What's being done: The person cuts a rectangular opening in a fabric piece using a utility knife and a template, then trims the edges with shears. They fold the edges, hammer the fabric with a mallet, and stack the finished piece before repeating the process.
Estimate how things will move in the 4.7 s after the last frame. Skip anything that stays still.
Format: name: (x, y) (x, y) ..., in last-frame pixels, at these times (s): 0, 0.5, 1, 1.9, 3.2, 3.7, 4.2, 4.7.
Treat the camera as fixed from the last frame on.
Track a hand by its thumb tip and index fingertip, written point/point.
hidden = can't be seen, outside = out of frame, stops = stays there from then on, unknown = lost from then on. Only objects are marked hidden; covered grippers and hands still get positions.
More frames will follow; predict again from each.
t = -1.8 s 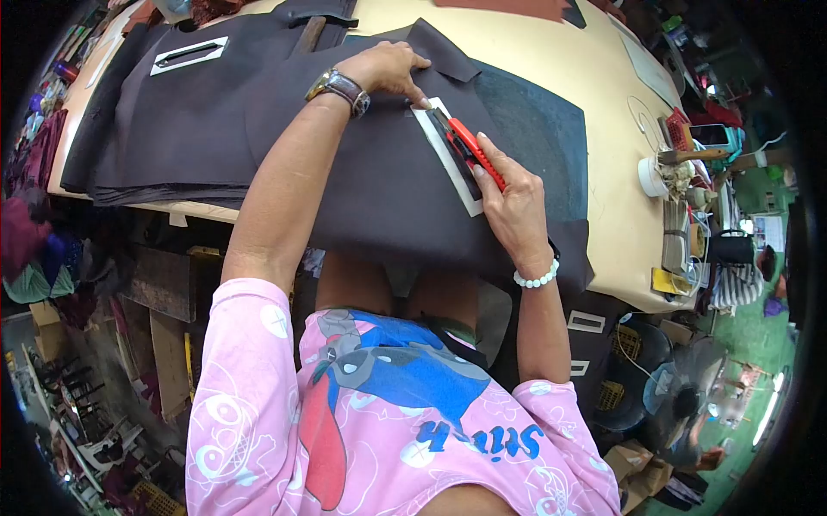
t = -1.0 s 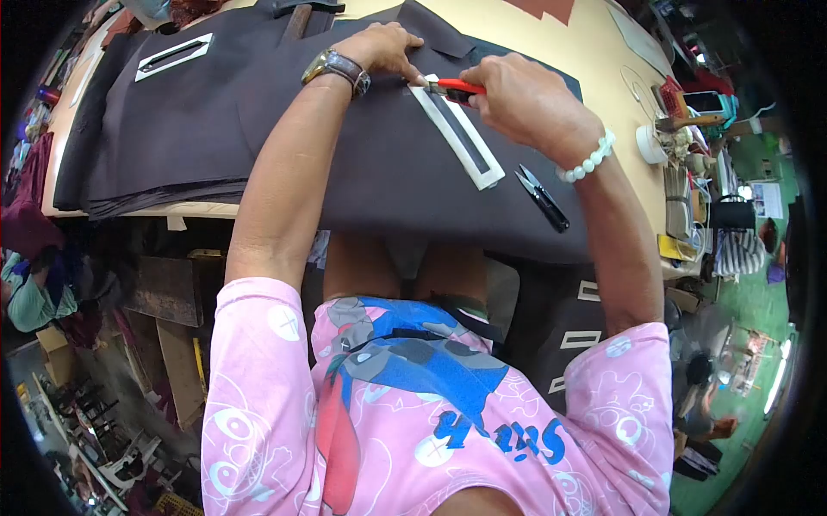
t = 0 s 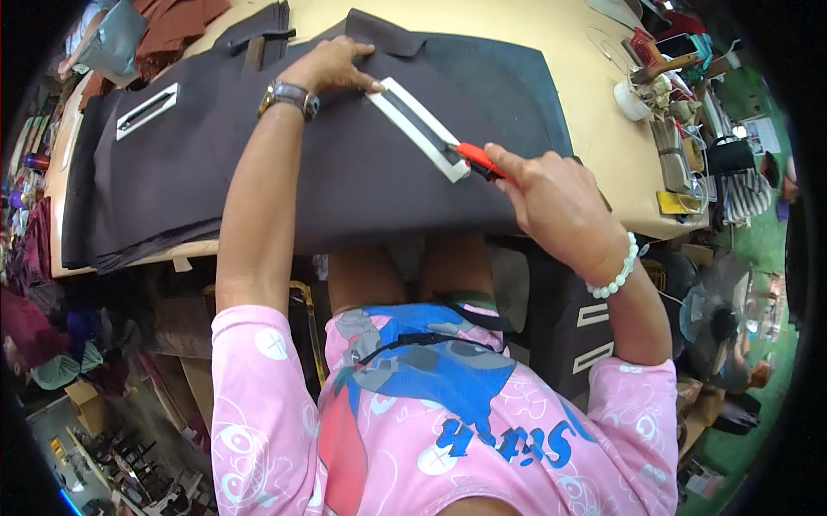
red utility knife: (483, 160) (544, 108) (541, 101) stops
black thread snips: (521, 180) (521, 180) (520, 175) (452, 184) (458, 210) (468, 218) (516, 229) (497, 182)
dark fabric piece with white rectangular frame: (394, 152) (394, 152) (381, 143) (392, 154) (424, 170) (431, 177) (422, 183) (437, 202)
left hand: (375, 92)/(371, 48) (270, 121)/(240, 98) (313, 77)/(312, 101) (389, 134)/(384, 127) (424, 156)/(420, 144) (436, 170)/(433, 158) (432, 170)/(434, 163) (461, 205)/(457, 188)
right hand: (508, 183)/(494, 151) (553, 114)/(554, 116) (526, 185)/(534, 170) (452, 162)/(442, 164) (472, 202)/(467, 212) (478, 198)/(476, 211) (485, 226)/(494, 188) (499, 183)/(486, 166)

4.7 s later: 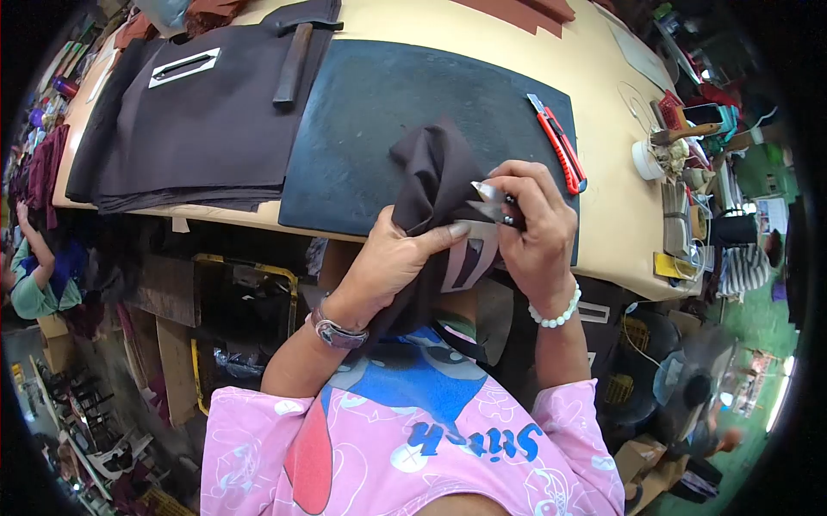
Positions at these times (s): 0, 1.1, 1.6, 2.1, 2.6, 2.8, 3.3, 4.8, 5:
black thread snips: (500, 209) (455, 191) (519, 255) (493, 247) (442, 261) (456, 279) (530, 151) (402, 190) (402, 192)
dark fabric piece with white rectangular frame: (439, 219) (418, 244) (374, 171) (373, 178) (322, 194) (343, 255) (261, 185) (329, 162) (329, 161)
left hand: (461, 224)/(461, 208) (435, 222)/(434, 203) (357, 130)/(351, 106) (335, 127)/(332, 112) (357, 244)/(339, 99) (369, 266)/(368, 223) (222, 101)/(235, 102) (355, 142)/(367, 141) (357, 141)/(368, 140)
right hand: (502, 211)/(493, 192) (452, 197)/(462, 184) (491, 268)/(489, 260) (457, 280)/(444, 260) (442, 260)/(425, 239) (458, 272)/(443, 247) (534, 131)/(507, 119) (420, 171)/(416, 175) (420, 172)/(418, 177)

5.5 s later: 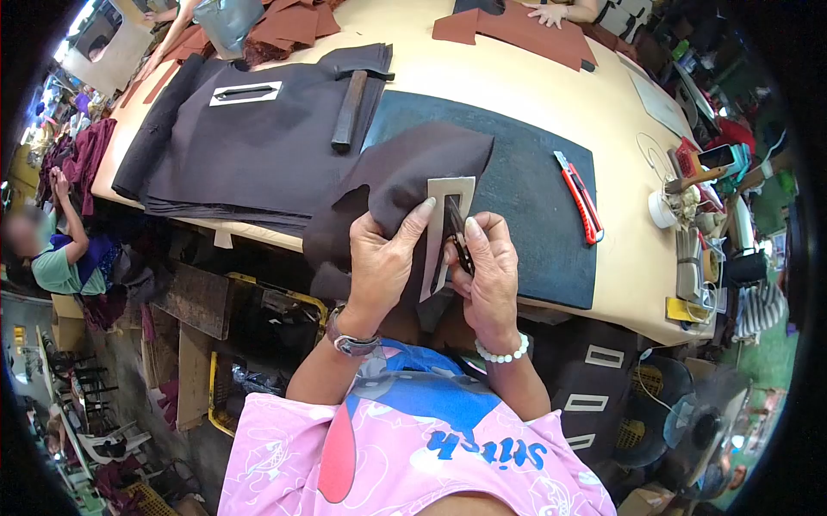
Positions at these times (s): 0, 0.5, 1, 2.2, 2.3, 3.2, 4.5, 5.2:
black thread snips: (460, 240) (460, 244) (464, 257) (558, 234) (560, 233) (567, 246) stops
dark fabric piece with white rectangular frame: (401, 206) (406, 213) (417, 207) (422, 203) (424, 203) (401, 224) (389, 234) (417, 226)
left hand: (428, 202)/(433, 199) (441, 194)/(448, 201) (445, 207)/(456, 219) (445, 196)/(452, 185) (451, 196)/(459, 184) (440, 201)/(450, 194) (481, 240)/(477, 234) (450, 239)/(451, 229)
right hand: (472, 222)/(470, 223) (472, 229)/(472, 231) (489, 244)/(476, 247) (558, 237)/(568, 228) (560, 232)/(570, 221) (475, 161)/(481, 157) (506, 243)/(508, 216) (507, 240)/(515, 218)

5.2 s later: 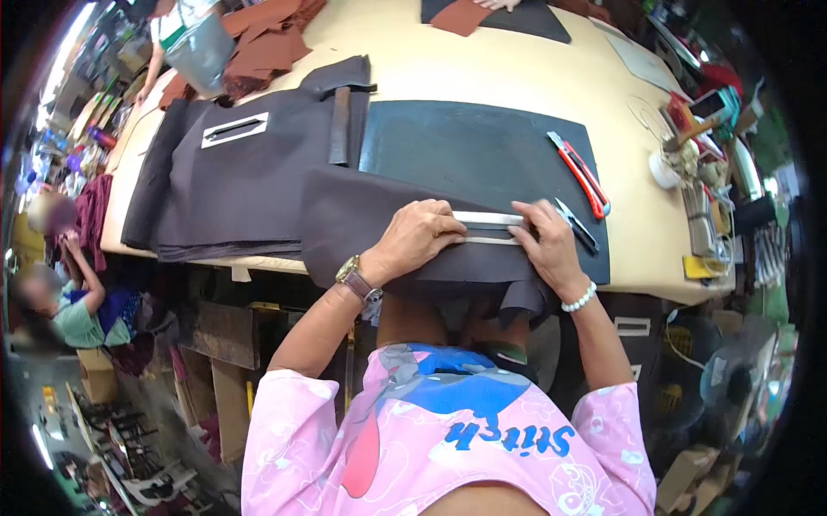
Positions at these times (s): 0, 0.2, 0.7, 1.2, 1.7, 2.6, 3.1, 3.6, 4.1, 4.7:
dark fabric piece with white rectangular frame: (426, 232) (429, 239) (421, 241) (414, 238) (389, 155) (492, 207) (499, 208) (498, 207) (494, 205) (483, 206)
left hand: (460, 239)/(460, 229) (459, 240)/(462, 230) (420, 240)/(413, 234) (418, 253)/(403, 237) (455, 226)/(431, 193) (491, 256)/(490, 228) (485, 258)/(479, 241) (504, 259)/(509, 247) (468, 257)/(463, 248) (434, 257)/(429, 249)
right hand: (516, 231)/(520, 207) (498, 229)/(505, 195) (459, 229)/(469, 185) (440, 250)/(446, 193) (462, 82)/(455, 79) (622, 221)/(635, 198) (538, 259)/(539, 241) (539, 269)/(533, 259) (525, 247)/(532, 220) (496, 248)/(508, 213)

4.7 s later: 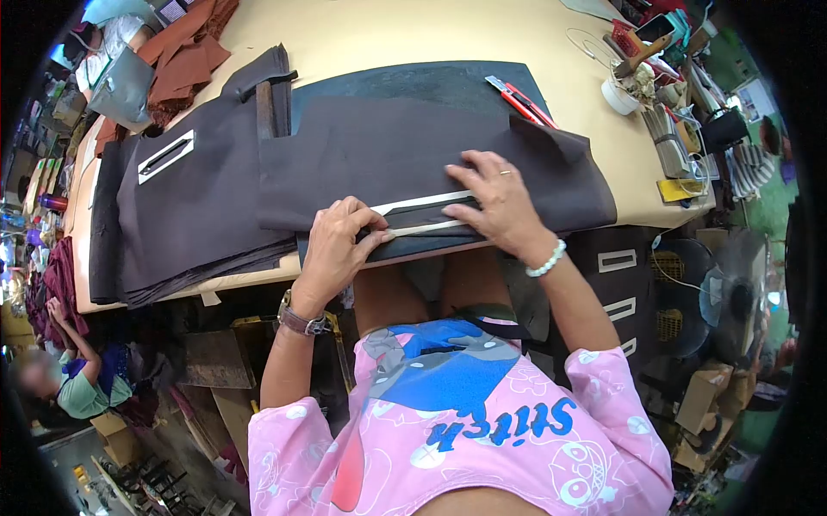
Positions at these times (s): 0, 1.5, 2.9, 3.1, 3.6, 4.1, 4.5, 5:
dark fabric piece with white rectangular frame: (426, 168) (268, 151) (187, 183) (196, 192) (190, 206) (203, 183) stops
wooden-handled hammer: (265, 114) (265, 114) (265, 114) (265, 114) (265, 114) (263, 112) (274, 85) (252, 127)
left hand: (385, 235)/(378, 227) (139, 175)/(145, 170) (112, 253)/(102, 244) (125, 254)/(115, 250) (159, 166)/(137, 167) (178, 140)/(159, 138) (192, 131)/(165, 140) unknown
right hand: (451, 209)/(456, 169) (412, 71)/(398, 60) (266, 178)/(257, 165) (266, 206)/(252, 180) (264, 134)/(261, 104) (260, 134)/(279, 104) (263, 116)/(282, 82) (238, 139)/(261, 111)

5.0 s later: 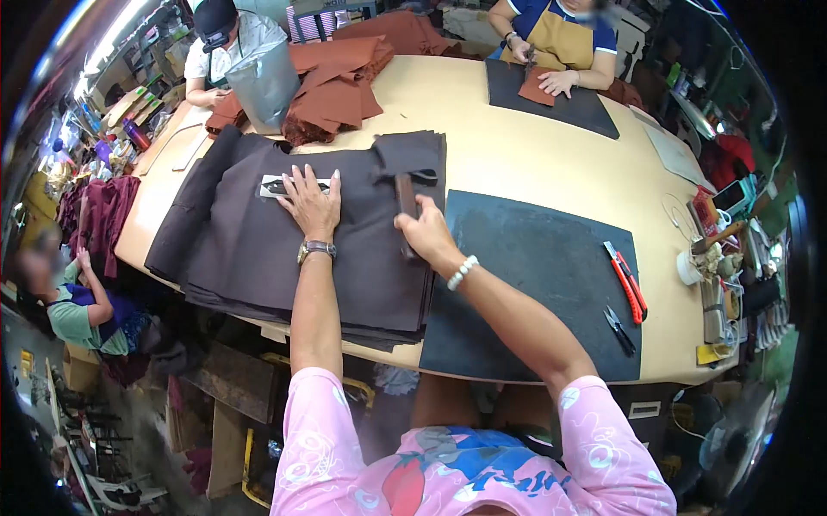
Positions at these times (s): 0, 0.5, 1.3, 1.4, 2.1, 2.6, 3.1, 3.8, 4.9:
dark fabric piece with white rectangular frame: hidden hidden (615, 494) (615, 494) (620, 498) (582, 441) (555, 380) (506, 309) (519, 315)
right hand: (400, 219)/(421, 198) (451, 315)/(461, 277) (609, 482)/(626, 472) (598, 485)/(618, 471) (664, 487)/(669, 480) (602, 406)/(604, 399) (584, 407)/(587, 398) (589, 342)/(587, 317) (625, 337)/(631, 335)

